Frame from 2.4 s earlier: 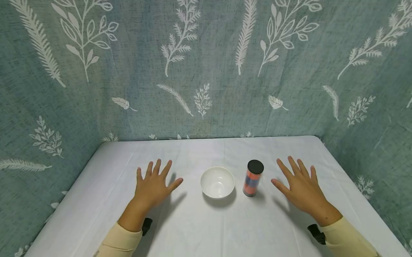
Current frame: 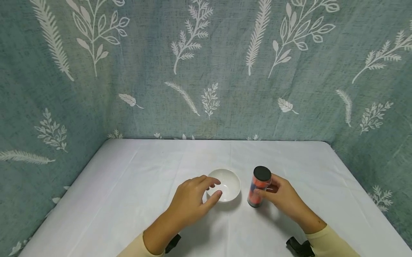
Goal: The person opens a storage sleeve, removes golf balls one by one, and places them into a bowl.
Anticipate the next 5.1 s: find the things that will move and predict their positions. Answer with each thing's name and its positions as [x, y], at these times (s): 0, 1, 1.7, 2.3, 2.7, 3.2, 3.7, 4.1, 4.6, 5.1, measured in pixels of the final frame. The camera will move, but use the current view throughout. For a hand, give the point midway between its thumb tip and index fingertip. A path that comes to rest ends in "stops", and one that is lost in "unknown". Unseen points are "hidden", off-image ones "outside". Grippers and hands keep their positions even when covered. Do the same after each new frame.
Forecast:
clear plastic tube: [259, 189] [250, 200] [247, 210] [251, 218] [252, 218] [251, 210] [252, 208] [251, 208] stops
black round cap: [262, 173] [251, 184] [242, 197] [236, 208] [235, 208] [232, 204] [230, 202] [229, 202] stops
orange golf ball: [260, 183] [251, 194] [245, 207] [244, 215] [245, 214] [243, 207] [241, 205] [240, 205] stops
blue golf ball: [257, 191] [250, 203] [252, 211] [255, 219] [255, 218] [255, 211] stops
orange golf ball: [256, 199] [249, 212] hidden hidden hidden hidden [266, 212] hidden hidden hidden
left hand: [215, 187] [221, 186] [226, 192] [235, 202] [237, 207] [232, 202] [230, 199] [228, 200] [226, 198] [226, 197]
right hand: [249, 183] [241, 195] [238, 212] [234, 220] [233, 218] [235, 210] [235, 207] stops

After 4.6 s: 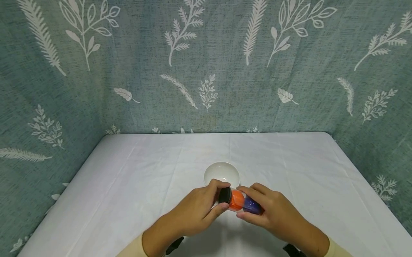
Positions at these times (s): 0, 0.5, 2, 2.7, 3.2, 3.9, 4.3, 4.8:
left hand: [224, 192] [223, 191] [226, 199] [225, 199] [224, 194] [225, 201] [224, 198] [225, 193]

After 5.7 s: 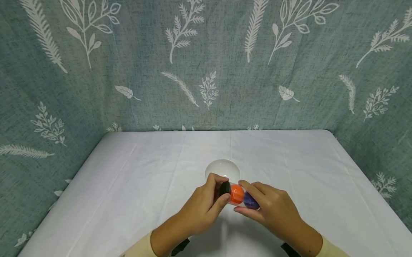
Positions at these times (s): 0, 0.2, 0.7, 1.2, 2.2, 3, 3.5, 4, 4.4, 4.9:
clear plastic tube: [247, 198] [246, 198] [246, 198] [246, 196] [248, 194] [249, 194] [249, 194] [248, 194] [252, 191] [255, 188]
black round cap: [225, 190] [225, 189] [224, 188] [223, 183] [198, 184] [197, 197] [195, 200] [194, 201] [190, 198] [190, 198]
orange golf ball: [236, 194] [236, 194] [236, 194] [236, 192] [238, 190] [239, 191] [239, 189] [239, 190] [242, 187] [245, 185]
blue golf ball: [251, 201] [251, 201] [251, 200] [252, 199] [255, 197] [255, 196] [255, 196] [255, 196] [259, 193] [262, 190]
left hand: [224, 186] [224, 185] [223, 185] [222, 182] [196, 183] [195, 198] [191, 200] [191, 201] [207, 181] [229, 178]
right hand: [232, 195] [231, 195] [231, 195] [232, 193] [234, 192] [234, 192] [233, 192] [234, 192] [238, 189] [242, 187]

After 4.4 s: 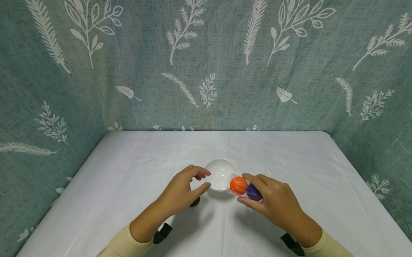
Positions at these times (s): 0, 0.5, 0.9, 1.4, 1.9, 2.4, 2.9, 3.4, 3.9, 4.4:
orange golf ball: [239, 186] [242, 184] [241, 188] [241, 190] [241, 191] [242, 190] [241, 191] [239, 189] [234, 190] [229, 189]
blue golf ball: [254, 192] [258, 190] [257, 192] [257, 194] [256, 194] [257, 193] [257, 191] [255, 189] [251, 188] [247, 188]
left hand: [205, 179] [227, 178] [229, 184] [231, 187] stops

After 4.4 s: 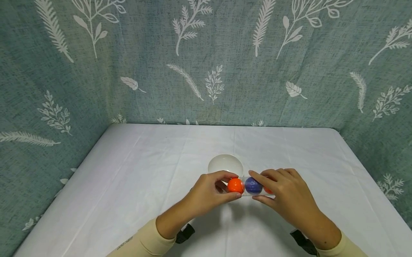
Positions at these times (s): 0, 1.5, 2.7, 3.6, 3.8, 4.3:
orange golf ball: [236, 186] [228, 170] [232, 174] stops
left hand: [235, 186] [224, 169] [229, 175] [227, 171] [229, 170] [234, 182]

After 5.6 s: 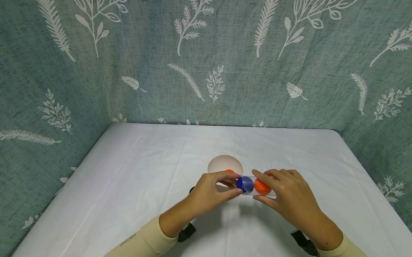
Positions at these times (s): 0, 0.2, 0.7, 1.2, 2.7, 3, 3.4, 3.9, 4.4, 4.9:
blue golf ball: [245, 185] [243, 184] [240, 185] [236, 182] [219, 170] [219, 169] [219, 171] stops
orange golf ball: [263, 186] [261, 186] [258, 185] [262, 185] [269, 188] [270, 188] [273, 190] hidden hidden hidden
left hand: [237, 183] [237, 184] [237, 185] [233, 182] [216, 170] stops

